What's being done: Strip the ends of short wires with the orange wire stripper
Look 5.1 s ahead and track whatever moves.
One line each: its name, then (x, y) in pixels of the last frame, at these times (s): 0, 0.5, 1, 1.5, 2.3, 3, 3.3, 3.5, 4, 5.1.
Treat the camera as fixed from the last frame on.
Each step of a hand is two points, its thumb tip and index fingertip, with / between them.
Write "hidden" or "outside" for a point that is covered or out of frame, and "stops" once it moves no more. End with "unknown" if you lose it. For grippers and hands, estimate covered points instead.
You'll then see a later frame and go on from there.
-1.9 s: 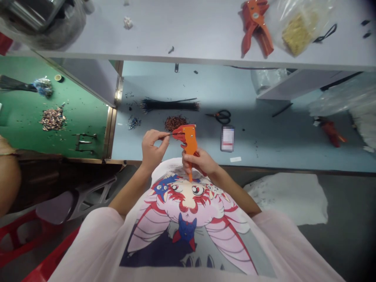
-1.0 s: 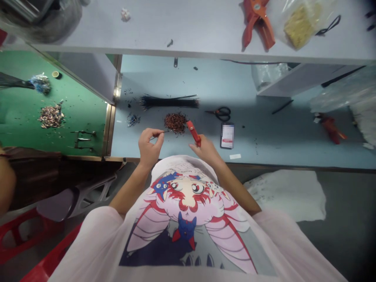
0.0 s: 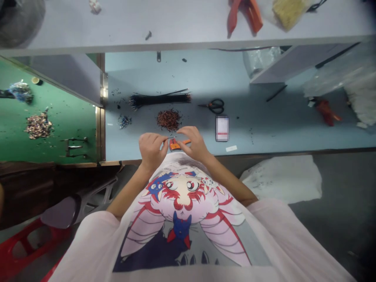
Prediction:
orange wire stripper: (178, 145) (178, 145) (178, 145) (178, 145) (178, 145) (178, 145) (178, 145) (178, 145) (177, 145) (190, 133)
short black wire: (169, 139) (176, 141) (180, 145) (188, 144) (188, 148) (190, 143) (191, 145) (195, 148) (187, 150) (163, 147)
left hand: (166, 141)/(167, 141) (176, 144)/(176, 143) (181, 147)/(179, 149) (187, 148)/(185, 150) (187, 148)/(184, 150) (191, 145)/(187, 145) (192, 147)/(190, 147) (197, 152)/(195, 153) (187, 150)/(183, 151) (166, 142)/(164, 140)
right hand: (179, 140)/(177, 134) (182, 142)/(179, 143) (183, 147)/(181, 146) (190, 147)/(187, 145) (180, 129)/(180, 131) (193, 142)/(193, 144) (194, 145)/(195, 147) (199, 150)/(201, 151) (186, 148)/(183, 141) (193, 138)/(188, 137)

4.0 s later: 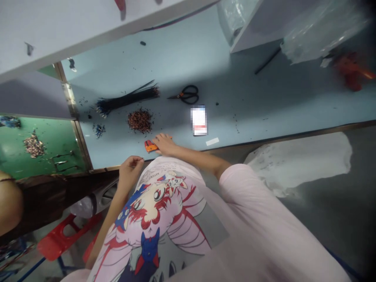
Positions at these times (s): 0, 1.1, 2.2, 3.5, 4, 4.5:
orange wire stripper: (153, 146) (157, 136) (147, 143) (132, 154) (129, 156) (123, 161)
short black wire: (145, 160) (123, 159) (111, 152) (105, 163) (102, 160) (103, 166)
left hand: (143, 161)/(142, 161) (122, 155)/(124, 151) (113, 154)/(114, 150) (106, 163)/(108, 162) (104, 161)/(105, 159) (104, 167)/(105, 166)
right hand: (156, 151)/(154, 144) (154, 144)/(148, 144) (136, 161)/(138, 151) (121, 171)/(116, 167) (115, 174)/(113, 170) (105, 181)/(103, 176)

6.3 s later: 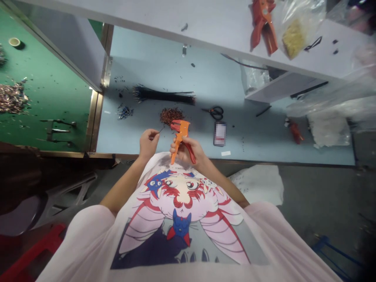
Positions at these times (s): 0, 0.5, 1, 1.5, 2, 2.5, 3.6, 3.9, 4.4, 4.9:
orange wire stripper: (181, 136) (190, 138) (191, 139) (189, 141) (183, 137) (187, 143) (182, 142) stops
short black wire: (159, 132) (160, 146) (160, 147) (160, 136) (159, 132) (164, 136) stops
left hand: (158, 135)/(159, 134) (160, 145)/(159, 145) (160, 146)/(159, 147) (159, 137)/(160, 136) (160, 134)/(160, 133) (166, 135)/(168, 135) (162, 135)/(164, 134) stops
right hand: (181, 137)/(177, 140) (187, 140)/(187, 139) (187, 142)/(187, 140) (184, 145)/(185, 143) (181, 149)/(179, 142) (182, 157)/(181, 149) (177, 154)/(176, 150) (176, 156)/(174, 152) (176, 156)/(176, 155) (174, 154)/(179, 158)

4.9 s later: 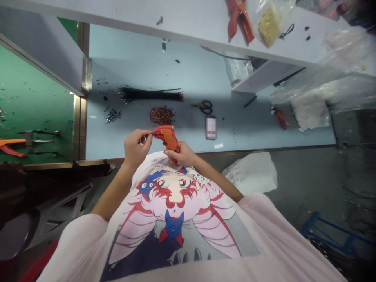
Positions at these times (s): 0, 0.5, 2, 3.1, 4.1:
orange wire stripper: (169, 139) (169, 140) (172, 138) (173, 138) (183, 130)
right hand: (164, 152)/(170, 156) (162, 153)/(170, 157) (167, 156)/(166, 151) (166, 152)/(171, 157) (171, 143)/(174, 138)

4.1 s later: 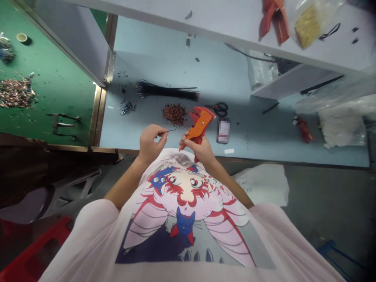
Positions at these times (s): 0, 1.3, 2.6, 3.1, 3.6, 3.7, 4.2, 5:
orange wire stripper: (198, 128) (189, 130) (185, 134) (187, 136) (188, 129) (193, 124) (182, 144) (186, 144)
short black wire: (167, 132) (165, 121) (162, 125) (162, 126) (157, 126) (154, 125) (158, 127) (166, 131)
left hand: (166, 133)/(167, 135) (166, 123)/(166, 123) (163, 126)/(164, 125) (163, 127)/(164, 127) (158, 126)/(159, 126) (156, 125)/(157, 125) (158, 129)/(159, 129) (157, 132)/(158, 133)
right hand: (184, 140)/(187, 135) (191, 142)/(189, 136) (187, 145)/(176, 143) (184, 143)/(179, 148) (188, 137)/(180, 135) (187, 133)/(186, 128) (184, 141)/(187, 131) (188, 129)/(185, 131)

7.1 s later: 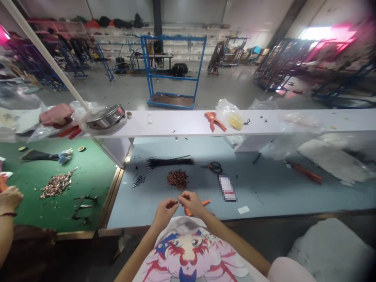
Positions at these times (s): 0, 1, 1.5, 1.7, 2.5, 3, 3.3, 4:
orange wire stripper: (194, 208) (194, 208) (194, 208) (195, 209) (194, 191) (190, 192) (189, 195) (186, 200)
short black wire: (177, 202) hidden hidden hidden (170, 189) (168, 191) (169, 189) (177, 202)
right hand: (179, 198)/(180, 203) (201, 211)/(199, 203) (202, 211)/(199, 203) (204, 215)/(200, 203) (198, 207)/(191, 198) (193, 201)/(187, 202) (194, 205)/(186, 207) (193, 213)/(182, 211)

